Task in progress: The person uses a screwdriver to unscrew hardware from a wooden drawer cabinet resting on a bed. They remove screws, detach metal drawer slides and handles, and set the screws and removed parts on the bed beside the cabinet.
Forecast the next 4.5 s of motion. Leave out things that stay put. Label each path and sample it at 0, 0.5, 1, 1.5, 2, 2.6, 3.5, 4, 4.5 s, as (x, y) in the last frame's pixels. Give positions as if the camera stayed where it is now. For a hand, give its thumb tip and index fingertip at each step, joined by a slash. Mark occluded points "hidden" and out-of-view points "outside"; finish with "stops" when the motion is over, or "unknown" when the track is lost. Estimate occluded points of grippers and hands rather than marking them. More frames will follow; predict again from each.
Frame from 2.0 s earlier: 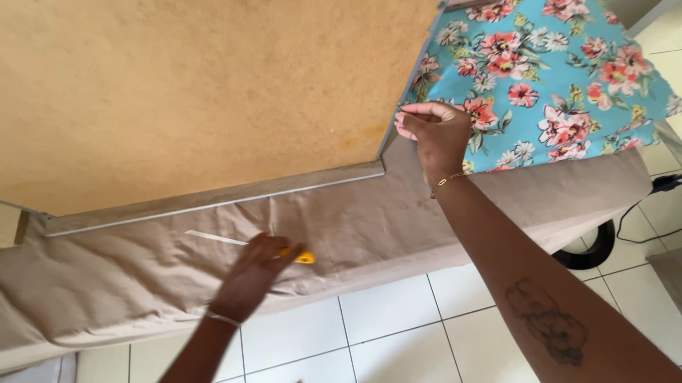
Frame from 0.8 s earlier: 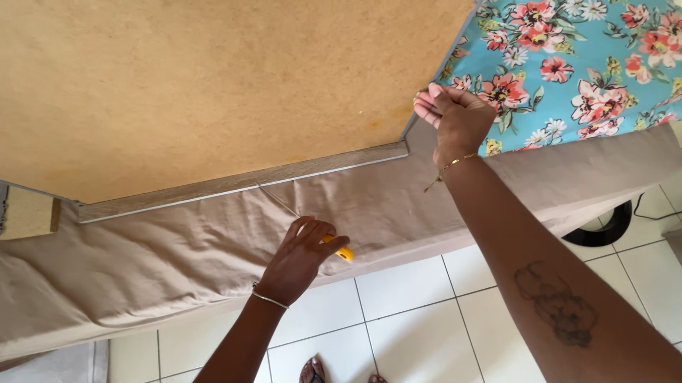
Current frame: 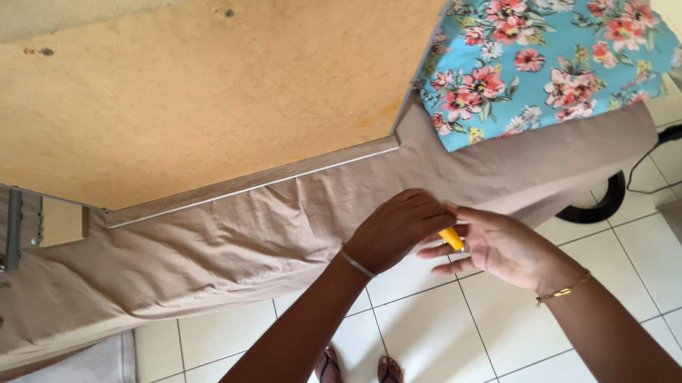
yellow-handled screwdriver: (443, 230) (457, 193) (458, 166) (451, 154) (447, 158) (453, 156) (442, 159) (459, 150) (443, 158)
left hand: (438, 236)/(452, 227) (384, 191)/(434, 171) (219, 61)/outside (248, 58)/outside (255, 59)/outside (259, 63)/outside (263, 58)/outside (264, 58)/outside (263, 58)/(229, 19)
right hand: (457, 203)/(426, 223) (479, 217)/(455, 212) (460, 183)/(462, 175) (452, 168)/(451, 163) (448, 169)/(443, 167) (457, 167)/(458, 164) (451, 159)/(440, 173) (456, 156)/(466, 163) (442, 164)/(440, 172)

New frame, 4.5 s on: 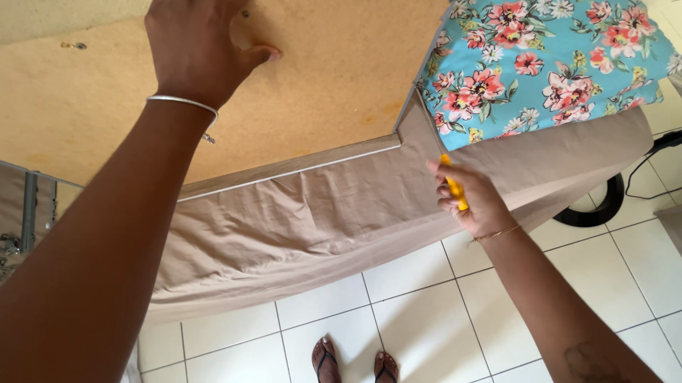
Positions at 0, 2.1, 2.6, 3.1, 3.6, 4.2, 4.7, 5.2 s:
yellow-handled screwdriver: (443, 157) (456, 148) (460, 143) (455, 148) (451, 150) (448, 150) (457, 146) (449, 151)
right hand: (442, 163)/(440, 171) (457, 145)/(463, 164) (456, 155)/(467, 160) (450, 159)/(461, 160) (458, 144)/(450, 160) (451, 145)/(441, 164) (459, 140)/(455, 158) (451, 149)/(451, 163)

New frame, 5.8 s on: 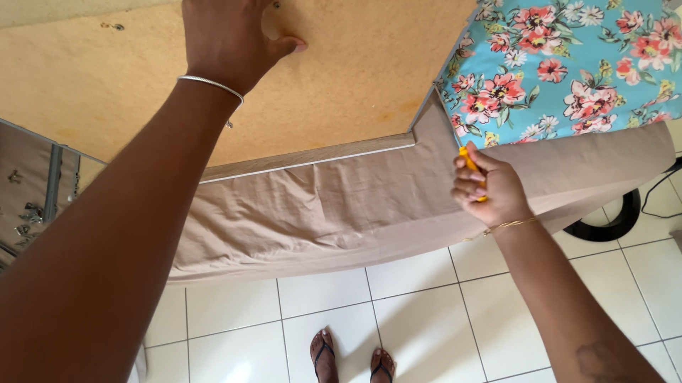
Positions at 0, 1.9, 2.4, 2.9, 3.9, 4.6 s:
yellow-handled screwdriver: (461, 149) (464, 146) (466, 144) (454, 151) (435, 211) (250, 330)
right hand: (469, 145)/(463, 167) (461, 148)/(465, 169) (465, 144)/(467, 167) (462, 145)/(457, 170) (434, 197)/(430, 215) (264, 343)/(263, 325)

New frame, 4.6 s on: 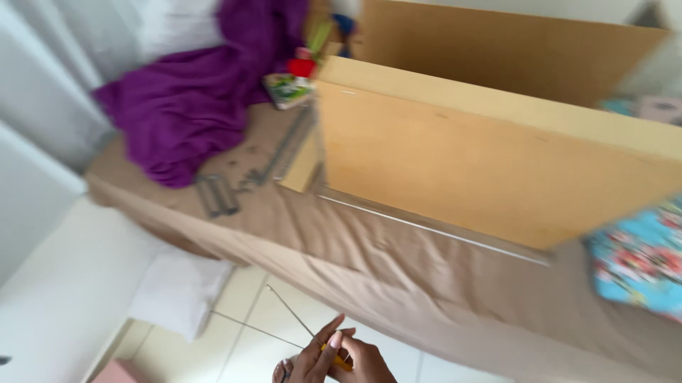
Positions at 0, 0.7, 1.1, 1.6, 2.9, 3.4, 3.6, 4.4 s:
yellow-handled screwdriver: (321, 344) (193, 329) (183, 337) (199, 293) (326, 276) (374, 293) (377, 293) (359, 270)
small metal screw: hidden hidden (270, 182) (277, 189) (360, 268) (411, 288) (413, 287) (393, 271)
left hand: (335, 335)/(342, 318) (187, 306)/(214, 310) (177, 318)/(203, 318) (195, 275)/(221, 280) (354, 268)/(356, 270) (408, 284)/(407, 291) (410, 284)/(407, 291) (390, 266)/(389, 275)
right hand: (327, 362)/(329, 347) (291, 236)/(292, 231) (288, 195)/(287, 188) (277, 194)/(281, 190) (363, 274)/(367, 257) (414, 293)/(425, 267) (416, 296)/(421, 277) (400, 278)/(398, 268)

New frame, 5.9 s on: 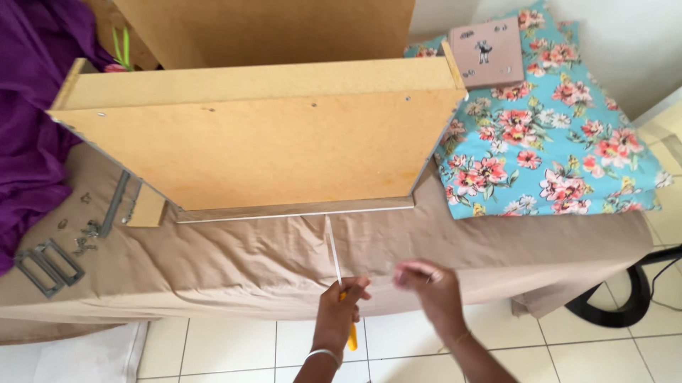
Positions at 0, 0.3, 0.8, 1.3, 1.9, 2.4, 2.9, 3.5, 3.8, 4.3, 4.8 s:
yellow-handled screwdriver: (342, 293) (318, 315) (333, 333) (338, 326) (336, 324) (342, 314) (366, 291) (438, 252) (436, 251) stops
small metal screw: (399, 270) (418, 217) (410, 195) (409, 191) (416, 190) (416, 189) (410, 191) stops
left hand: (364, 283)/(366, 287) (328, 306)/(333, 299) (343, 328)/(348, 326) (349, 324)/(354, 320) (343, 323)/(352, 317) (353, 311)/(357, 309) (375, 289)/(378, 286) (437, 243)/(439, 242) (419, 206)/(422, 206) stops
right hand: (400, 273)/(398, 265) (425, 223)/(424, 221) (423, 200)/(424, 199) (427, 189)/(427, 191) (438, 188)/(433, 189) (432, 186)/(424, 188) (435, 197)/(423, 207) (442, 262)/(442, 258) (436, 262)/(435, 262) (435, 253)/(430, 255) (442, 252)/(428, 257)

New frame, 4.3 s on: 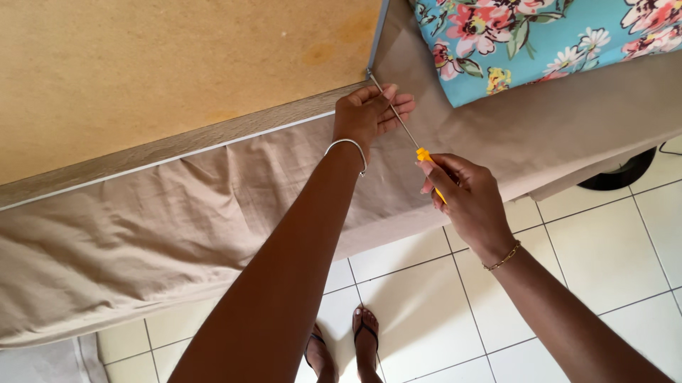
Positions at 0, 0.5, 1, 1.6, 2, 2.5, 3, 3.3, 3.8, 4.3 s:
yellow-handled screwdriver: (420, 151) (419, 154) (417, 151) (406, 151) (404, 152) (423, 139) (426, 134) (419, 138) (418, 138) (423, 132)
left hand: (390, 87)/(396, 89) (391, 89)/(395, 91) (388, 83)/(390, 86) (390, 75)/(389, 81) (392, 74)/(387, 80) (406, 90)/(408, 93) (412, 85)/(407, 91) (411, 83)/(402, 92) (406, 82)/(400, 87) (402, 84)/(398, 82)
right hand: (424, 166)/(416, 168) (434, 162)/(414, 172) (431, 156)/(411, 168) (423, 164)/(410, 172) (416, 175)/(402, 180) (420, 163)/(433, 161) (443, 154)/(436, 167) (446, 153)/(425, 161) (429, 155)/(412, 162) (424, 152)/(428, 158)

